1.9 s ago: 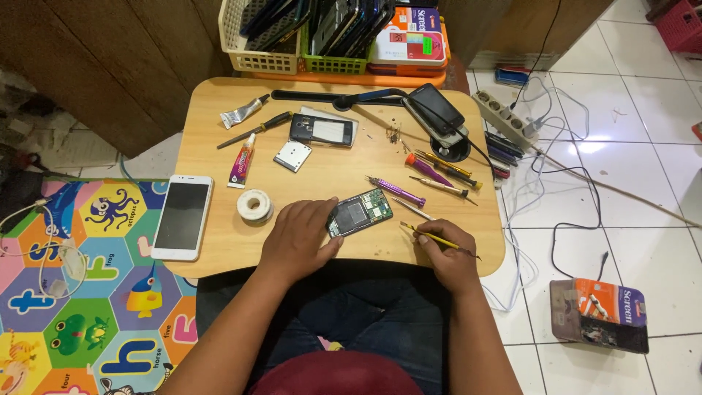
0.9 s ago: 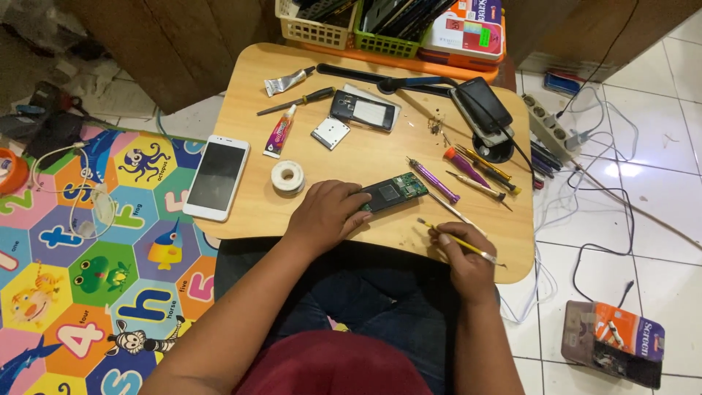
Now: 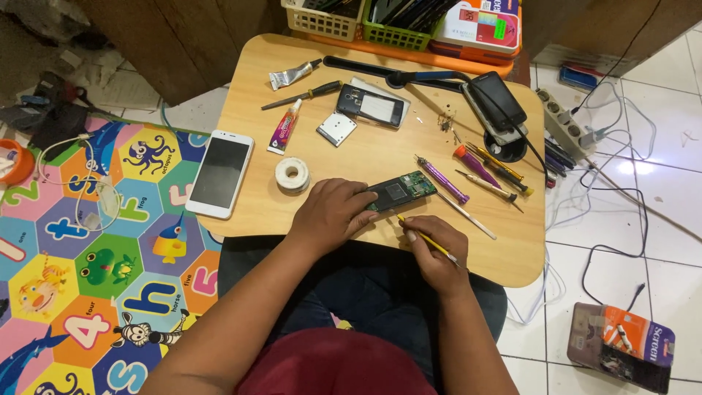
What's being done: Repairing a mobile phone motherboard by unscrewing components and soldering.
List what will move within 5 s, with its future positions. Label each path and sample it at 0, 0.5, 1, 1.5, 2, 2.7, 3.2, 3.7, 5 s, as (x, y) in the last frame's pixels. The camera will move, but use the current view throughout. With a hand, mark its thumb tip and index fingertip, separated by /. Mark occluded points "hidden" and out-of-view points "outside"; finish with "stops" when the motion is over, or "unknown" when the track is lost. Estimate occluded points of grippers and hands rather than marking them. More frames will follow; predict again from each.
opened black phone with exposed motherboard: (399, 191) (400, 192) (399, 191) (399, 191) (400, 190) (399, 191) (400, 191) (399, 193) (389, 202)
thin yellow-handled blade tool: (430, 241) (434, 243) (432, 243) (429, 243) (430, 243) (433, 243) (427, 242) (429, 242) (477, 197)
left hand: (376, 216)/(374, 196) (376, 216)/(373, 196) (377, 218)/(374, 197) (377, 216)/(374, 196) (377, 216)/(374, 196) (378, 217)/(374, 197) (378, 216)/(375, 197) (377, 217)/(375, 197) (370, 222)/(371, 181)
right hand: (407, 231)/(404, 223) (409, 229)/(405, 224) (408, 230)/(404, 226) (407, 230)/(402, 223) (406, 230)/(402, 223) (408, 229)/(404, 224) (405, 231)/(400, 225) (411, 230)/(402, 228) (488, 210)/(485, 197)

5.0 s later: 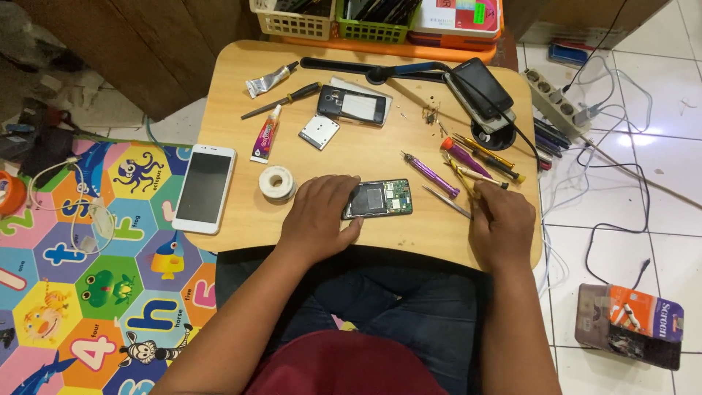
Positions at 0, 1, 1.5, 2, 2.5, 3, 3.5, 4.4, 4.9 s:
thin yellow-handled blade tool: (467, 187) (470, 188) (473, 190) (471, 190) (474, 192) (475, 191) (472, 187) (469, 183) (460, 208)
right hand: (479, 199)/(475, 186) (476, 200)/(474, 201) (477, 198)/(478, 198) (476, 199)/(476, 199) (477, 199)/(477, 198) (479, 199)/(477, 198) (472, 201)/(475, 200) (468, 188)/(473, 187) (471, 219)/(466, 204)

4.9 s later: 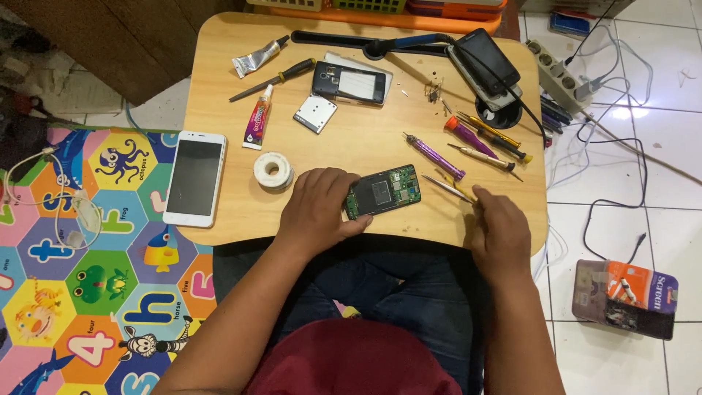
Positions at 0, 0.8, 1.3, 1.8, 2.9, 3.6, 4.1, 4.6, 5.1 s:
opened black phone with exposed motherboard: (383, 192) (385, 188) (381, 183) (382, 187) (391, 188) (384, 169) (406, 202) stops
thin yellow-handled blade tool: (466, 194) (441, 224) (406, 226) (399, 229) (438, 196) (451, 190) (448, 203) stops
left hand: (368, 219)/(355, 176) (371, 213)/(360, 182) (363, 207)/(357, 169) (367, 213)/(351, 178) (365, 210)/(373, 183) (356, 167)/(358, 175) (371, 189)/(377, 207) (366, 209)/(380, 216) (364, 211)/(377, 219)
right hand: (477, 206)/(473, 190) (454, 241)/(447, 220) (397, 221)/(394, 200) (384, 208)/(381, 202) (439, 200)/(431, 192) (455, 194)/(445, 183) (437, 206)/(444, 177) stops

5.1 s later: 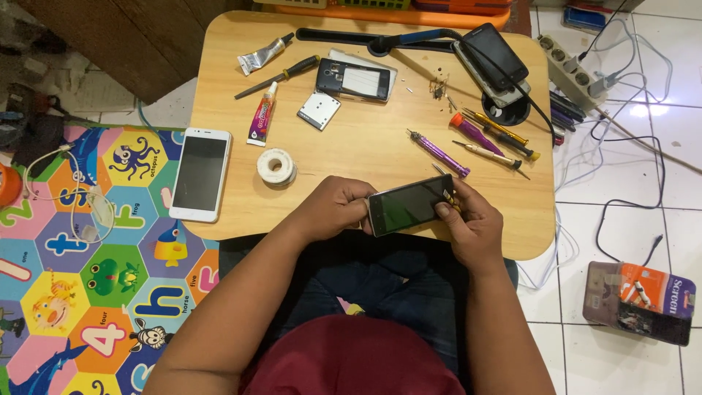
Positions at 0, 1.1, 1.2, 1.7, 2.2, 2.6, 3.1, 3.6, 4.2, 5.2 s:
opened black phone with exposed motherboard: (409, 205) (410, 209) (410, 209) (415, 207) (418, 196) (414, 208) (385, 186) (383, 202) (372, 193) (371, 192)
thin yellow-handled blade tool: (455, 204) (455, 205) (455, 205) (460, 194) (458, 167) (445, 166) (448, 177) (416, 262) (413, 236) (399, 239)
left hand: (367, 210)/(380, 218) (366, 211)/(375, 225) (365, 210)/(375, 224) (378, 203)/(384, 205) (385, 205)/(383, 215) (387, 194)/(412, 209) (369, 178)/(382, 182) (383, 208)/(363, 162) (385, 207)/(342, 157) (376, 205)/(345, 155)
right hand: (441, 205)/(448, 177) (440, 207)/(448, 178) (441, 207)/(447, 178) (447, 199)/(448, 173) (444, 172)/(439, 155) (429, 175)/(420, 163) (434, 182)/(430, 164) (417, 229)/(413, 222) (406, 205)/(417, 216) (402, 209)/(406, 219)

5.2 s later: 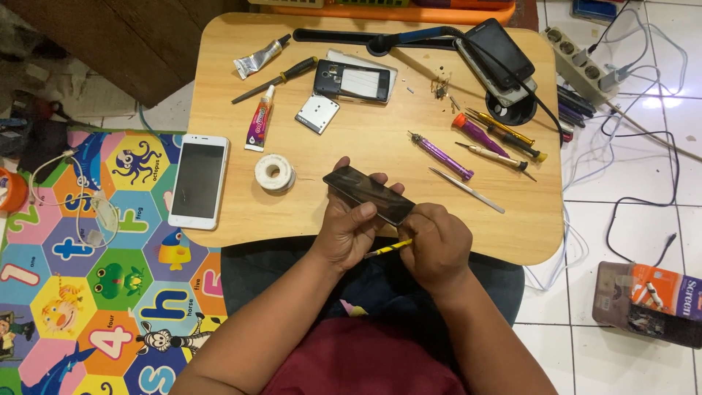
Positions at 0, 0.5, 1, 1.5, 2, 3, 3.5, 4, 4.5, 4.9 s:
thin yellow-handled blade tool: (399, 245) (434, 234) (425, 239) (425, 239) (426, 237) (430, 233) (445, 228) (448, 212) stops
left hand: (375, 208)/(343, 158) (367, 206)/(341, 149) (376, 217)/(349, 149) (380, 217)/(353, 147) (381, 214)/(352, 148) stops
right hand: (402, 214)/(406, 223) (441, 235)/(430, 221) (444, 240)/(420, 223) (452, 233)/(422, 221) (452, 238)/(424, 220) (444, 246)/(436, 220) (455, 239)/(448, 219) (468, 204)/(468, 194) (474, 199)/(479, 196) (481, 223)/(475, 190)

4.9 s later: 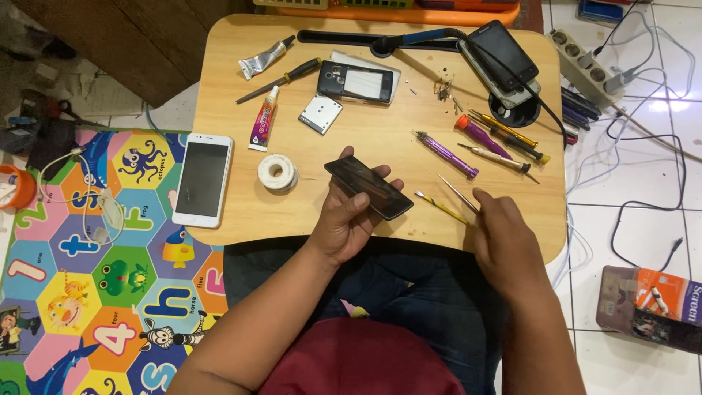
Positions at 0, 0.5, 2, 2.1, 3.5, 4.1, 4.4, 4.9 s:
thin yellow-handled blade tool: (449, 212) (449, 212) (390, 250) stops
slim silver metal tweezers: (466, 202) (490, 211) (479, 202) stops
left hand: (367, 201)/(347, 149) (376, 207)/(346, 149) (341, 156)/(362, 138) (340, 156)/(363, 136) (351, 160)/(377, 137) (351, 159)/(378, 137) (354, 159)/(379, 137) (358, 162)/(384, 140)
right hand: (482, 223)/(476, 190) (495, 226)/(488, 206) (398, 260)/(388, 241) (395, 259)/(386, 241) (393, 257)/(383, 241) (395, 255)/(384, 242) (395, 252)/(388, 241) (389, 245)/(384, 244)

